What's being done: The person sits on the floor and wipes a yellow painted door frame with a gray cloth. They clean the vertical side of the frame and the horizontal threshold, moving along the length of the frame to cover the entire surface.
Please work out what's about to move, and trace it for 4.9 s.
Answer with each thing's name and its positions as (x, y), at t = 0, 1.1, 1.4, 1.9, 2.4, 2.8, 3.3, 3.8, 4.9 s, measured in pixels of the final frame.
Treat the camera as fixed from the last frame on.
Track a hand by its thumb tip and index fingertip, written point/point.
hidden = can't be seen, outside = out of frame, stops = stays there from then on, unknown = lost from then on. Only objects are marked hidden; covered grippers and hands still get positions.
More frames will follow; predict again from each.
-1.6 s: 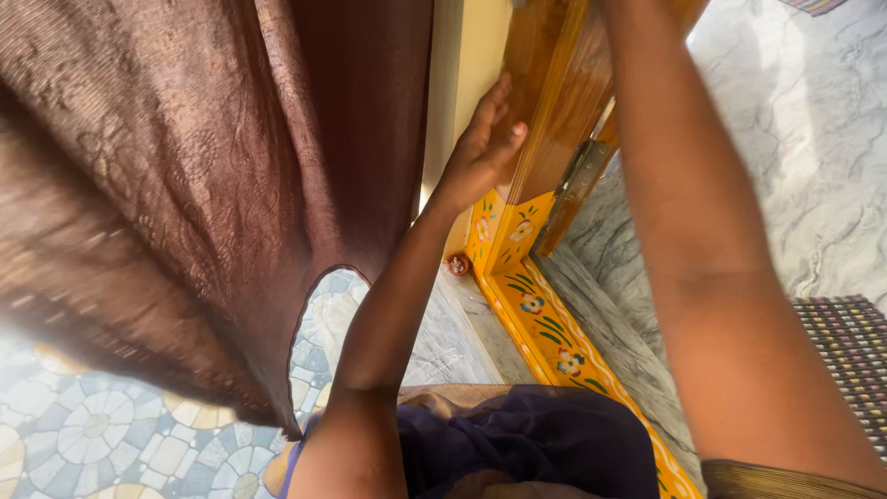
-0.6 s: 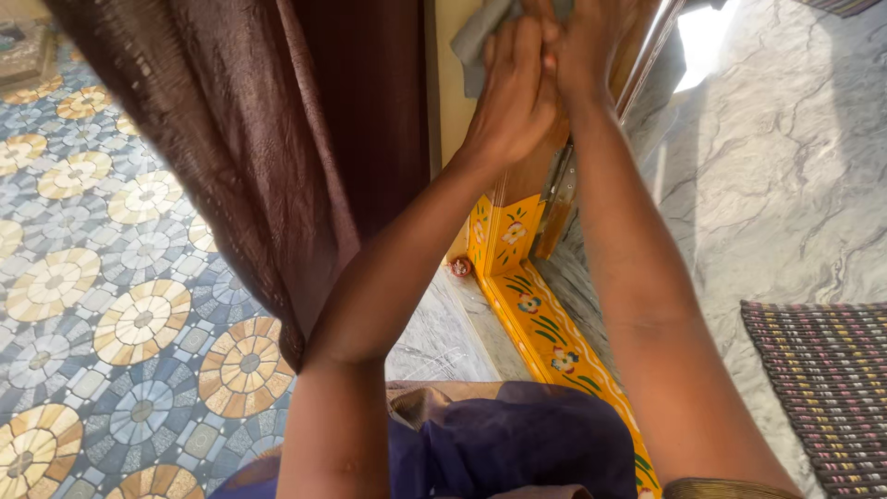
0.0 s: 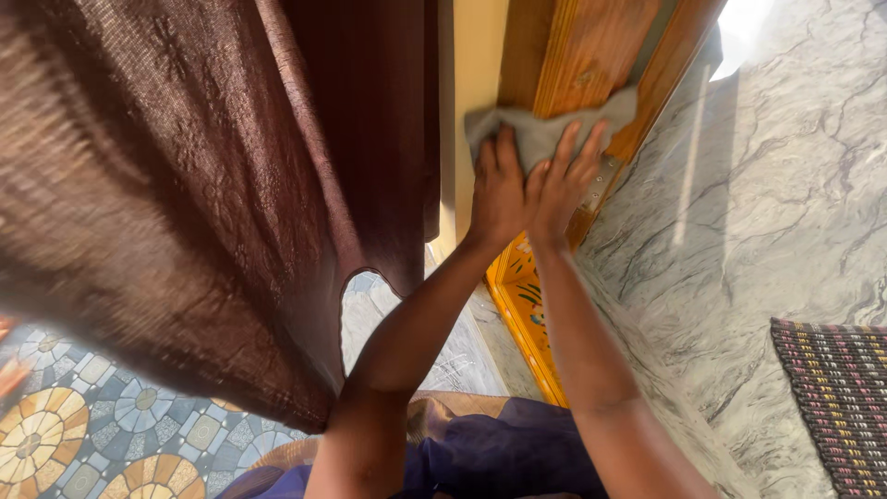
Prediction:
gray cloth: (543, 133) (533, 114) (505, 172) (520, 140) (540, 101) (519, 200) (486, 265) (553, 118) (494, 252)
left hand: (542, 166)/(502, 124) (598, 76)/(558, 37) (536, 199)/(513, 163) unknown
right hand: (547, 161)/(576, 124) (494, 245)/(545, 201) (495, 257)/(515, 215) (512, 251)/(537, 216) (522, 245)/(543, 214) (549, 244)/(557, 218) (537, 251)/(547, 232) (545, 243)/(561, 216) (542, 248)/(544, 235)

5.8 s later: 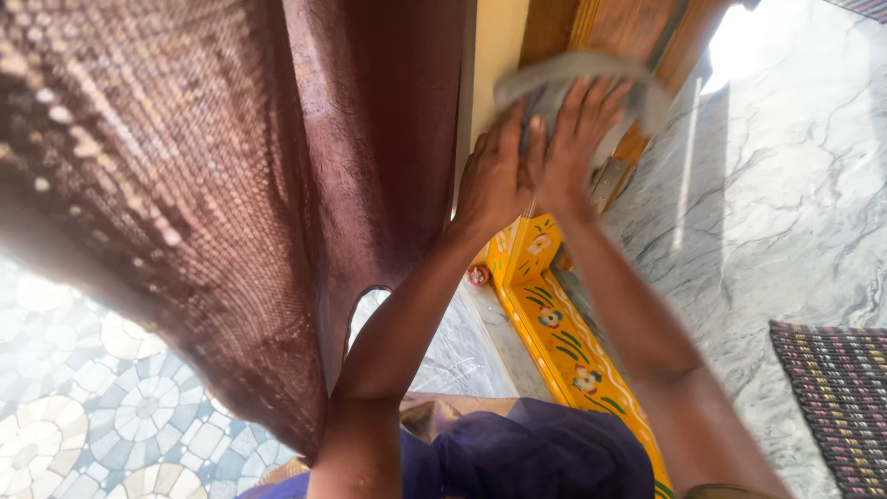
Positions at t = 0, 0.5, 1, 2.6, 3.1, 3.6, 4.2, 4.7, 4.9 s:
gray cloth: (575, 100) (565, 71) (554, 41) (572, 228) (673, 24) (679, 27) (610, 18) (632, 50) (641, 65)
left hand: (524, 162)/(514, 98) (599, 52)/outside (514, 62)/(480, 14) (663, 41)/outside (628, 51)/outside (607, 66)/outside (594, 93)/(562, 62) (585, 113)/(558, 71) (588, 142)/(546, 95)

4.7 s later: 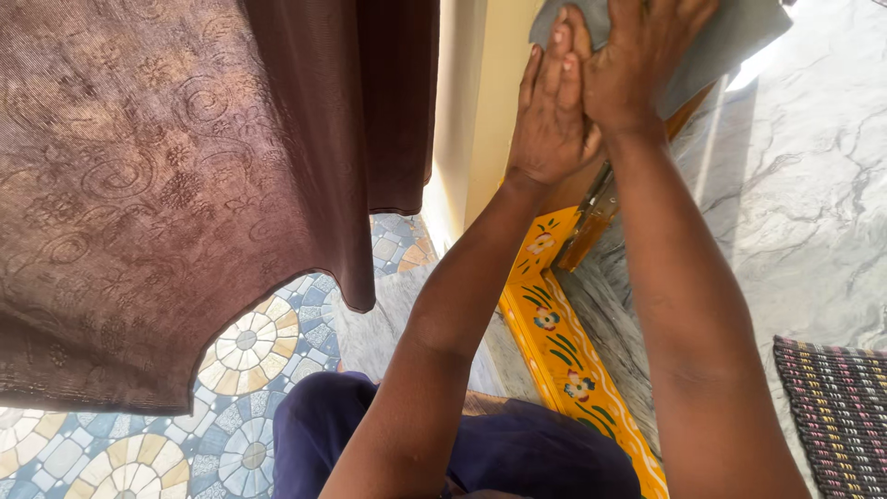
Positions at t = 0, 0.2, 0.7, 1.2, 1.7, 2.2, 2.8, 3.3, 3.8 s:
gray cloth: (646, 48) (653, 63) (599, 147) (541, 261) (586, 215) (586, 208) (572, 231) (570, 249) (570, 249)
left hand: (593, 106)/(569, 58) (593, 136)/(555, 82) (575, 160)/(574, 117) (630, 116)/(622, 80) (627, 115)/(623, 81) (626, 118)/(585, 66) stops

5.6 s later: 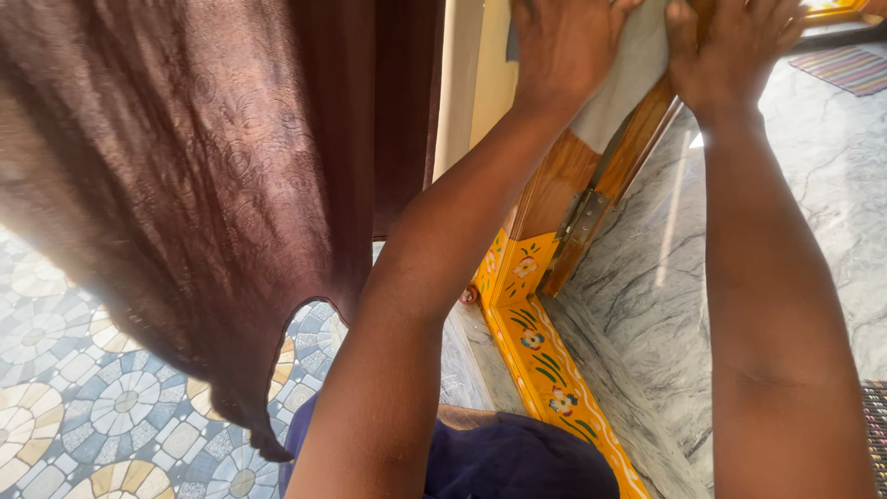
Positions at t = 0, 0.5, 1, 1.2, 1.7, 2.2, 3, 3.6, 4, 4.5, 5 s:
gray cloth: hidden hidden (647, 46) (615, 56) (601, 52) (580, 110) (528, 254) (527, 244) (527, 254) (519, 251) (532, 155)
right hand: (676, 11)/outside (655, 56)/(694, 5) (673, 49)/(726, 3) (737, 56)/(753, 30) (589, 86)/(612, 30) (550, 153)/(595, 80) (508, 257)/(551, 240) (498, 254)/(560, 226) (492, 253)/(555, 238) (483, 247)/(552, 239) (500, 152)/(582, 130)

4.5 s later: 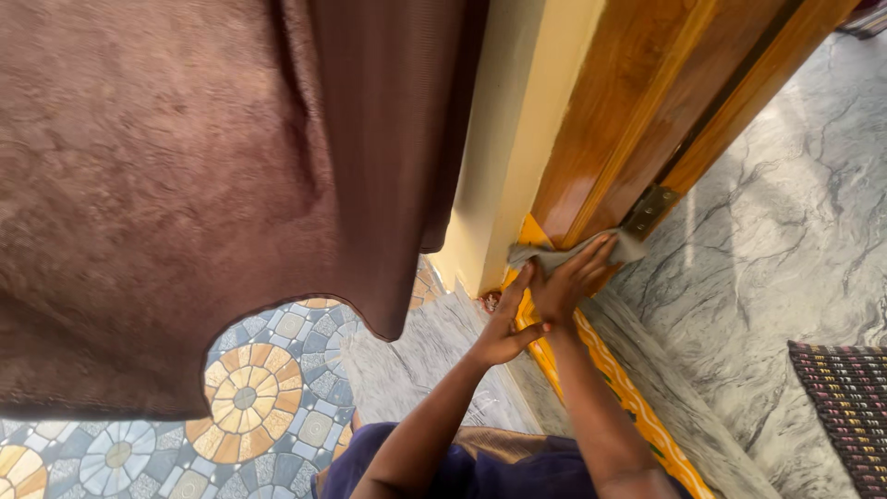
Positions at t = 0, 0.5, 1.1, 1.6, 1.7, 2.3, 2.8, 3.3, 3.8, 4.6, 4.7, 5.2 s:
gray cloth: (571, 254) (605, 155) (575, 295) (598, 240) (584, 257) (584, 271) (606, 219) (570, 282) (612, 209) (570, 259) (557, 271) (580, 216)
left hand: (548, 329)/(527, 265) (503, 296)/(514, 255) (556, 327)/(555, 281) (559, 317)/(554, 267) (557, 316)/(554, 268) (553, 324)/(550, 274) (546, 318)/(537, 264) (544, 316)/(529, 264) (531, 314)/(528, 265) (529, 309)/(523, 271) (530, 307)/(519, 269) (536, 305)/(528, 257)
right hand: (529, 254)/(609, 237) (557, 155)/(675, 122) (532, 286)/(577, 284) (555, 224)/(646, 224) (550, 249)/(626, 243) (552, 254)/(616, 256) (574, 202)/(674, 192) (533, 269)/(591, 271) (581, 203)/(692, 176) (525, 251)/(613, 244) (519, 260)/(599, 252) unknown

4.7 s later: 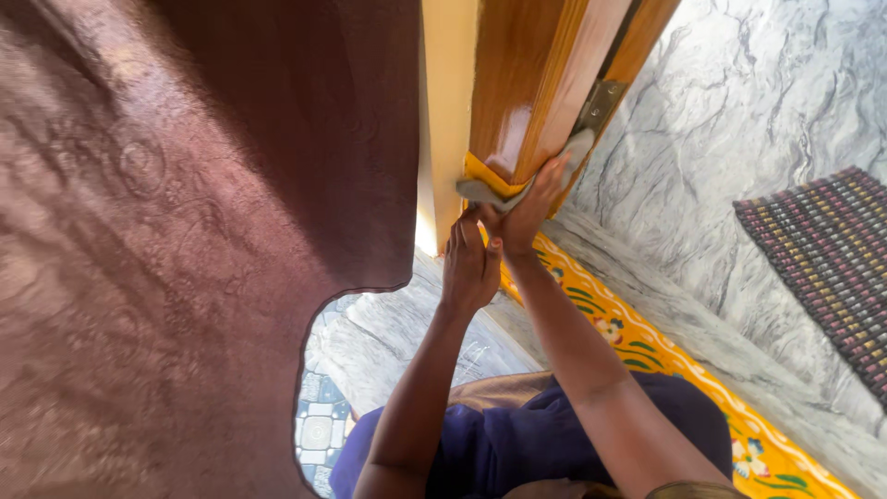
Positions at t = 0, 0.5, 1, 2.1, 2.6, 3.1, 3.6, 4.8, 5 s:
gray cloth: (520, 194) (526, 128) (534, 36) (521, 218) (532, 143) (525, 97) (514, 30) (490, 217) (484, 224)
left hand: (500, 237)/(481, 203) (505, 233)/(485, 187) (516, 240)/(499, 187) (505, 237)/(489, 204) (510, 233)/(484, 185) (510, 235)/(487, 186) (510, 239)/(492, 188) (518, 261)/(487, 220) (515, 262)/(491, 225)

